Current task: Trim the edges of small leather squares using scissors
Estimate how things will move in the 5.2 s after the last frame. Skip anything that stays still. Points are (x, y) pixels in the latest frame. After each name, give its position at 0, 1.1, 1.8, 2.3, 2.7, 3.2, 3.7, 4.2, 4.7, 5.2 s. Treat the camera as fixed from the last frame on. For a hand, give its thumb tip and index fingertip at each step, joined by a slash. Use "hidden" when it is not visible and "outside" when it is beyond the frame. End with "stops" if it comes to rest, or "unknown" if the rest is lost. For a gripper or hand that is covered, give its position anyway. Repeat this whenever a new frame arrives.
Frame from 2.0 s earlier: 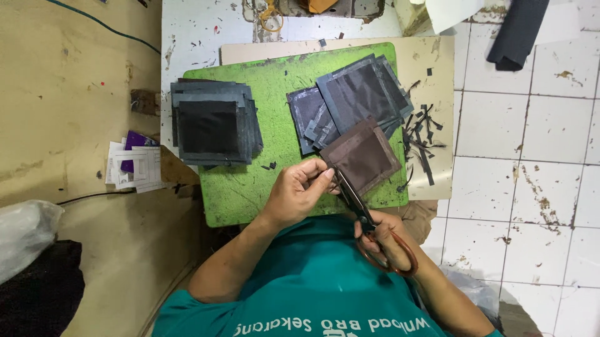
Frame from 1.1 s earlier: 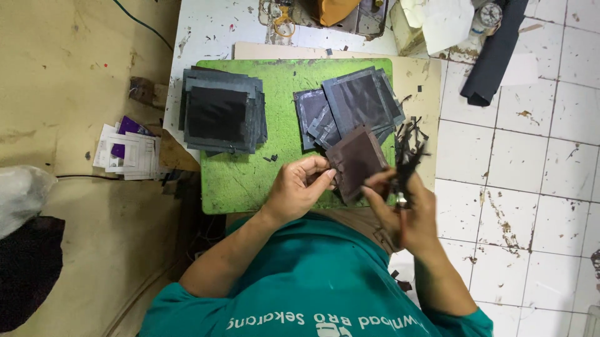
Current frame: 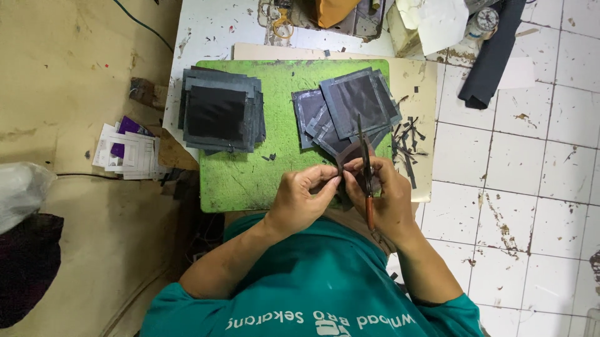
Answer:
scissors with red-brown handles: (368, 185) (369, 187) (372, 178) (372, 176) (388, 176) (371, 182) (384, 176) (382, 196) (353, 230) (351, 223)
brown leather square: (351, 167) (342, 173) (343, 170) (348, 169) (354, 166) (361, 166) (357, 162) (352, 166) (374, 165) (384, 159)
left hand: (340, 179)/(345, 170) (337, 182)/(344, 179) (335, 180)/(343, 177) (335, 173)/(342, 175) (339, 174)/(342, 175) (346, 177)/(349, 176) (340, 177)/(344, 177) (322, 160)/(329, 162) (328, 164)/(335, 164) (332, 165)/(341, 162)
right hand: (344, 174)/(355, 171) (346, 180)/(357, 174) (347, 174)/(356, 167) (346, 174)/(354, 166) (349, 176)/(369, 166) (354, 177)/(364, 172) (356, 172)/(367, 168) (382, 196)/(361, 194) (383, 227)/(340, 240) (377, 219)/(335, 231)

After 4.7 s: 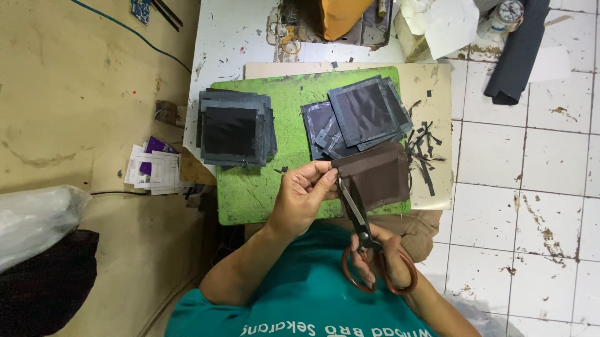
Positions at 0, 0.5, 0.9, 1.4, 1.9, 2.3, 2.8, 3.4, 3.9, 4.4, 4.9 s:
scissors with red-brown handles: (366, 240) (363, 233) (363, 231) (394, 221) (374, 227) (400, 228) (402, 222) (415, 181) (385, 158) (390, 156) (393, 161)
brown leather square: (372, 177) (382, 171) (382, 164) (357, 169) (338, 158) (338, 158) (338, 158) (361, 174) (345, 196) (340, 189) (337, 187)
left hand: (336, 175)/(344, 174) (340, 175)/(349, 172) (340, 175)/(349, 172) (325, 167)/(333, 166) (309, 177)/(307, 149) (405, 161)/(408, 148) (322, 177)/(319, 168) (342, 176)/(354, 173) (341, 180)/(349, 175) (347, 174)/(352, 174) (341, 178)/(348, 175)
right hand: (395, 237)/(353, 250) (388, 228)/(347, 241) (381, 232)/(345, 241) (422, 212)/(376, 226) (395, 214)/(358, 236) (426, 225)/(383, 236) (419, 209)/(385, 229) (376, 177)/(396, 158) (357, 173)/(367, 158) (360, 172)/(372, 157) (359, 175)/(374, 163)

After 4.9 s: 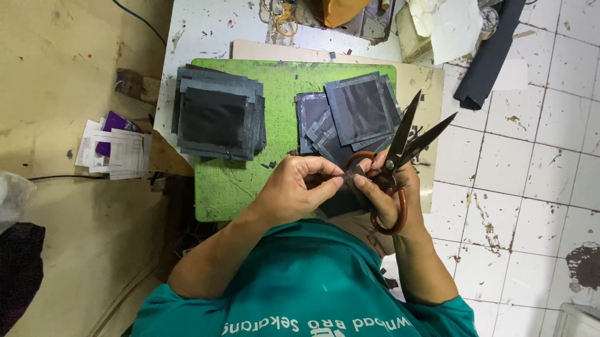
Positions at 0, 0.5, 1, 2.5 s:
brown leather square: (344, 197) (343, 204) (341, 208) (332, 179)
left hand: (339, 182)/(347, 179) (338, 180)/(344, 176) (335, 181)/(342, 182) (299, 151)/(300, 151)

